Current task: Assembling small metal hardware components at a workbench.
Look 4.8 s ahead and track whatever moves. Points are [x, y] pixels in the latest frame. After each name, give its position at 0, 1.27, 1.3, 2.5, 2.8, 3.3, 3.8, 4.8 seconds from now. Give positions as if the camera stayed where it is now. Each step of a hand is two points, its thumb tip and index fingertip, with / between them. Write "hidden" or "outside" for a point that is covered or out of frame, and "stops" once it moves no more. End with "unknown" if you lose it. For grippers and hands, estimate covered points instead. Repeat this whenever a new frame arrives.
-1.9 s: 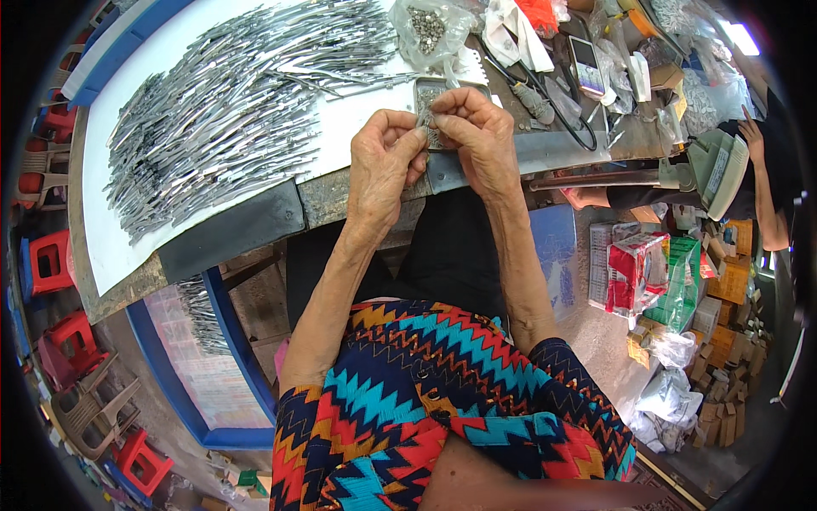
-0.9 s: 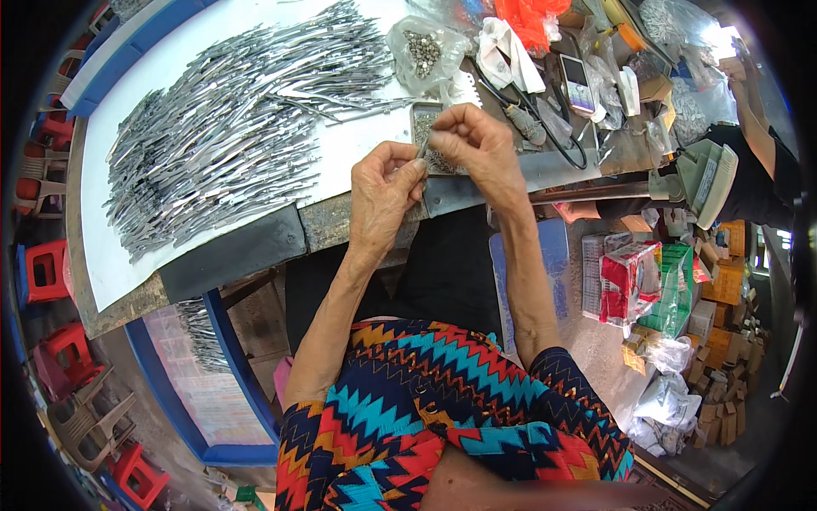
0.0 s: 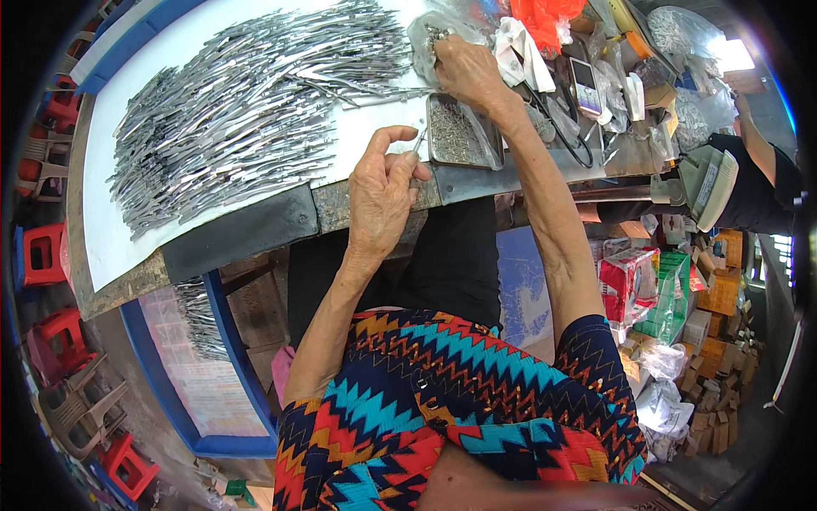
pair of thin metal strips: [417, 144] [421, 142] [421, 142] [428, 139] [430, 137] [438, 135] [438, 135] [438, 143]
left hand: [414, 157]/[419, 140] [413, 150]/[423, 139] [413, 150]/[424, 139] [423, 138]/[431, 129] [425, 134]/[433, 125] [430, 131]/[438, 123] [434, 129]/[440, 119] [432, 139]/[440, 128]
right hand: [440, 62]/[446, 58] [431, 142]/[435, 130] [431, 141]/[435, 129] [443, 129]/[445, 109] [442, 125]/[446, 108] [454, 118]/[450, 106] [451, 118]/[450, 107] [462, 111]/[449, 111]

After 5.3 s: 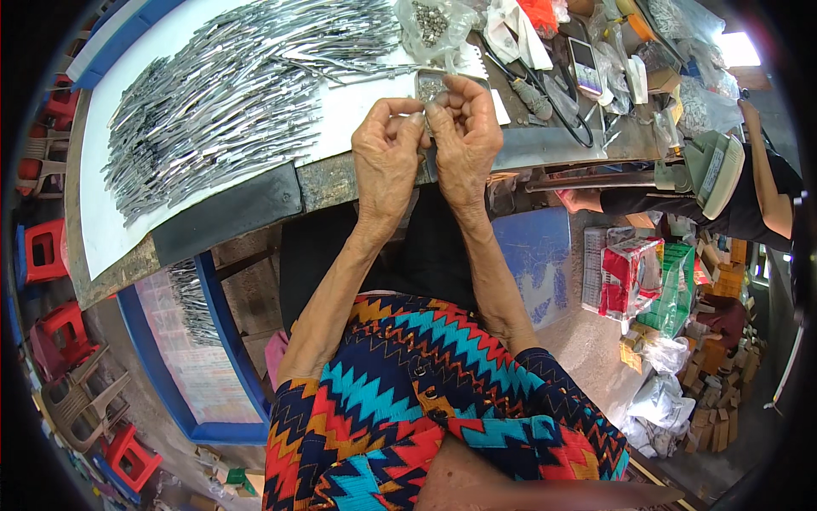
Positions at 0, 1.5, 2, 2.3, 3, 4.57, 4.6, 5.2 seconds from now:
pair of thin metal strips: hidden hidden hidden [362, 64] [414, 135] [430, 130] stops
left hand: [422, 116]/[426, 108] [332, 67]/[338, 50] [344, 50]/[345, 38] [383, 69]/[382, 63] [426, 122]/[424, 119] [441, 123]/[439, 112] stops
right hand: [433, 105]/[447, 81] [464, 111]/[461, 99] [461, 114]/[458, 105] [452, 111]/[452, 104] [454, 107]/[455, 105] [459, 99]/[456, 90] stops

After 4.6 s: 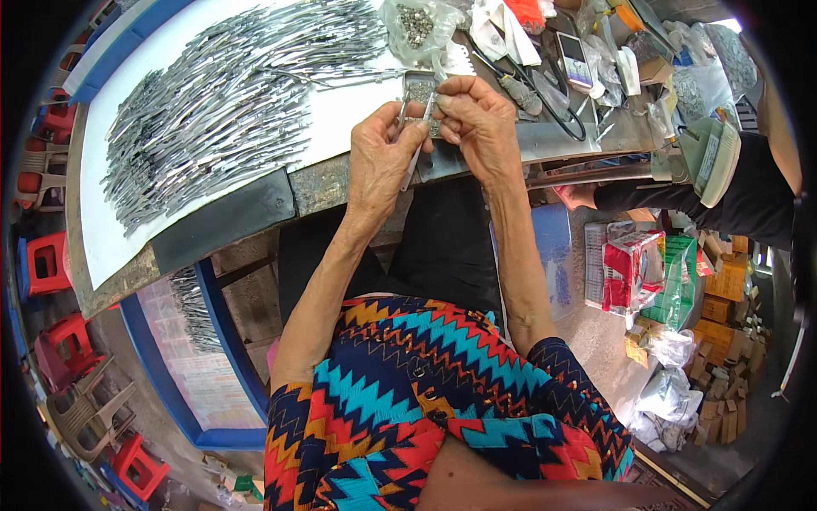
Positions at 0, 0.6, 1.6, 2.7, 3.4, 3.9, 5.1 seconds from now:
pair of thin metal strips: [417, 130] [416, 125] [405, 110] [388, 118] [378, 120] [394, 119] [396, 113]
left hand: [429, 123]/[426, 112] [429, 125]/[425, 112] [408, 122]/[415, 102] [401, 121]/[406, 113] [394, 120]/[398, 112] [407, 120]/[409, 111] [403, 116]/[407, 109]
right hand: [444, 98]/[442, 89] [442, 98]/[443, 88] [422, 40]/[420, 34] [416, 34]/[425, 29] [421, 94]/[419, 86] [419, 113]/[421, 98] [420, 100]/[417, 83]

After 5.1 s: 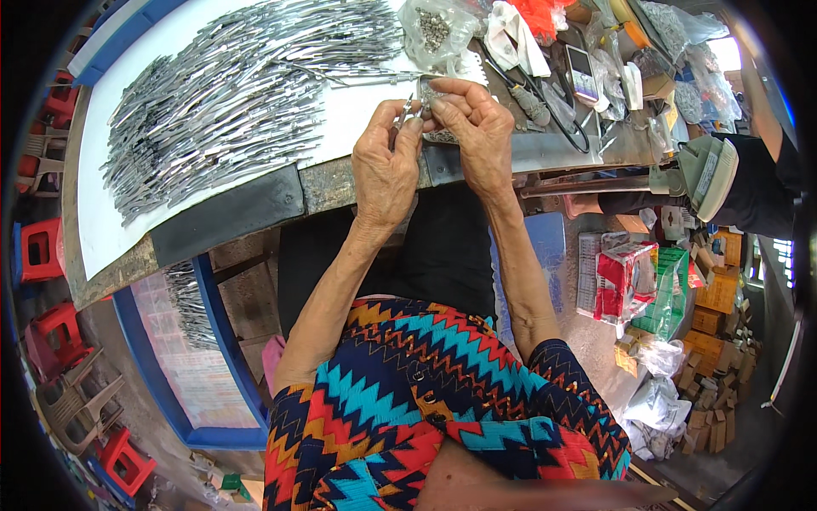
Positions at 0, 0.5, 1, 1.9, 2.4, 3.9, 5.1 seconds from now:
pair of thin metal strips: [411, 116] [413, 115] [413, 116] [437, 133] [436, 131] hidden hidden
left hand: [419, 120]/[422, 113] [424, 117]/[431, 111] [429, 119]/[431, 111] [446, 139]/[450, 130] [442, 139]/[447, 130] [385, 79]/[383, 67] [391, 52]/[387, 45]
right hand: [435, 105]/[433, 88] [449, 92]/[438, 88] [445, 100]/[439, 89] [457, 118]/[465, 99] [456, 105]/[452, 97] [454, 117]/[455, 112] [456, 107]/[454, 104]

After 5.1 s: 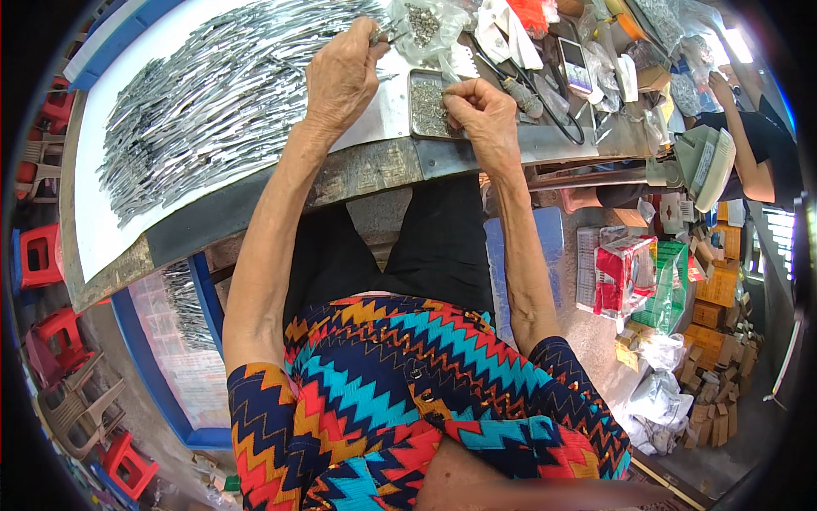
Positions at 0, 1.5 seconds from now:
pair of thin metal strips: [386, 37] [411, 125]
left hand: [381, 47]/[377, 40] [417, 115]/[422, 118]

